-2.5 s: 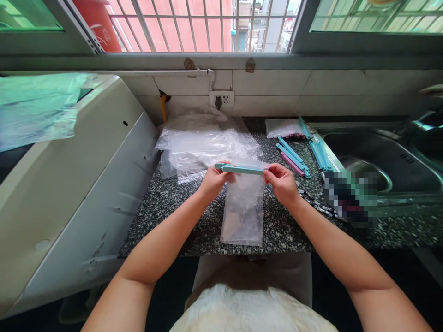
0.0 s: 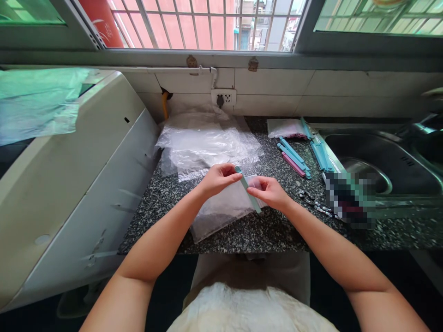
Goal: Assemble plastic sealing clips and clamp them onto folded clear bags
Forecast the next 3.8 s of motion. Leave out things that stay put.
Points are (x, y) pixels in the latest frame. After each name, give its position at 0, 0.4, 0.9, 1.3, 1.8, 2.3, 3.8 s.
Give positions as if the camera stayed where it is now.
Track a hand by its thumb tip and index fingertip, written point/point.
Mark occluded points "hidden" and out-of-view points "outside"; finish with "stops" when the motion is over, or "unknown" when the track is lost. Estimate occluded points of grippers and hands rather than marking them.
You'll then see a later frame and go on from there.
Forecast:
teal plastic sealing clip: (248, 189) (248, 189) (247, 190) (247, 192) (247, 188) (248, 187) (250, 162)
folded clear plastic bag: (224, 207) (224, 206) (224, 205) (224, 205) (225, 203) (225, 206) (239, 192)
right hand: (246, 190)/(251, 192) (245, 190)/(250, 192) (245, 190)/(251, 193) (244, 190)/(251, 193) (246, 189)/(253, 192) (246, 189)/(254, 193) (266, 169)/(269, 176)

